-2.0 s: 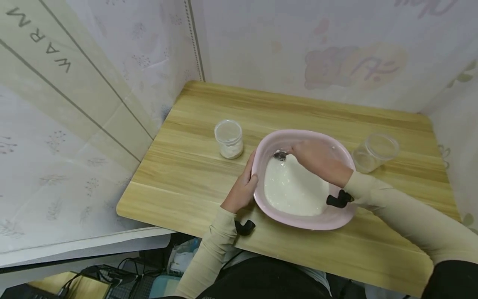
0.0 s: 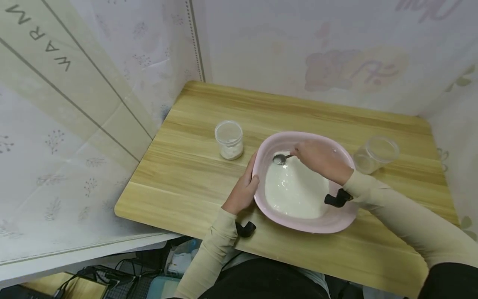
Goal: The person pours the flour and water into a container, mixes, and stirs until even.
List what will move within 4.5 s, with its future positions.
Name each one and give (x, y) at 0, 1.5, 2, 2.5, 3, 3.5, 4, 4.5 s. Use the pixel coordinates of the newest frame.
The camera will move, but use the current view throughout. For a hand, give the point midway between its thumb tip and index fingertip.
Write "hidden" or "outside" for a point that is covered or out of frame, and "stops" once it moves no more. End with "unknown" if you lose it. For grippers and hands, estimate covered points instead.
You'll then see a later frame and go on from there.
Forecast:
small metal spoon: hidden (278, 189) (298, 196) (320, 203) (280, 193) (324, 179) (324, 162) (302, 156)

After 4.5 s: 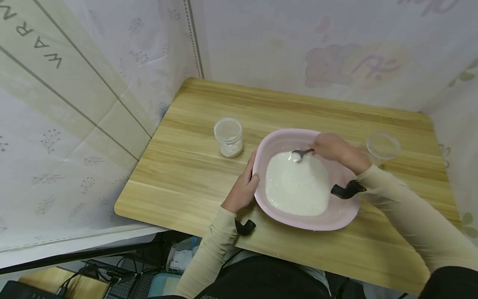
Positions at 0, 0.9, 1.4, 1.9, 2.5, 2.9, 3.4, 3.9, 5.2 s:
small metal spoon: (302, 154) (280, 165) (299, 154) (294, 170) (287, 190) (296, 157) (289, 150) (277, 173) (277, 160)
right hand: (307, 150) (286, 166) (308, 155) unknown

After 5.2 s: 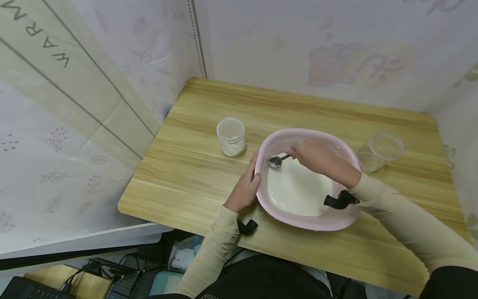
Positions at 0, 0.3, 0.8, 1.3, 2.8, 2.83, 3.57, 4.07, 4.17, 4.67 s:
small metal spoon: (280, 160) (285, 151) (283, 195) (294, 156) (342, 154) (342, 154) (310, 206) (293, 167) (304, 159) (322, 200)
right hand: (291, 156) (295, 149) (283, 184) (300, 155) (351, 152) (353, 153) (312, 202) (300, 166) (311, 161) (322, 194)

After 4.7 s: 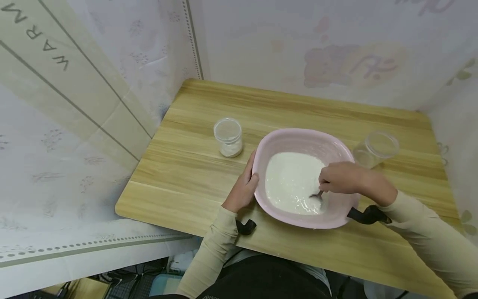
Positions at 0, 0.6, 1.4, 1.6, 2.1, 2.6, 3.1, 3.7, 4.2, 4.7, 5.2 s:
small metal spoon: (319, 195) (278, 167) (311, 173) (299, 171) (277, 178) (321, 195) (323, 161) (299, 150) (282, 189) (325, 177) (317, 155)
right hand: (318, 190) (284, 164) (313, 171) (303, 168) (280, 178) (321, 186) (327, 158) (303, 150) (284, 185) (324, 178) (320, 154)

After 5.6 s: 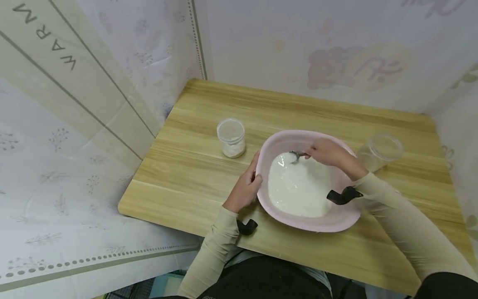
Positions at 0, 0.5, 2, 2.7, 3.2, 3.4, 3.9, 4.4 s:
small metal spoon: (298, 155) (328, 163) (289, 198) (317, 164) (325, 156) (318, 154) (285, 156) (282, 191)
right hand: (303, 155) (332, 161) (294, 197) (323, 167) (331, 156) (325, 153) (293, 155) (282, 187)

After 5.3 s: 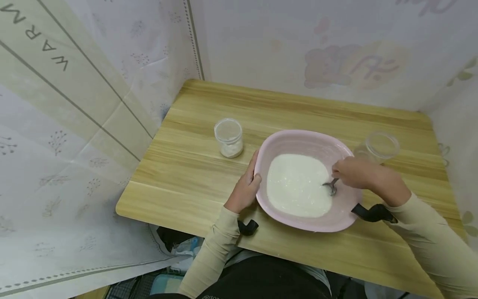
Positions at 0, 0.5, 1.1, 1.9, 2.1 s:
small metal spoon: (332, 184) (300, 190) (298, 159) (321, 200) (333, 187)
right hand: (330, 178) (304, 187) (300, 156) (321, 191) (336, 177)

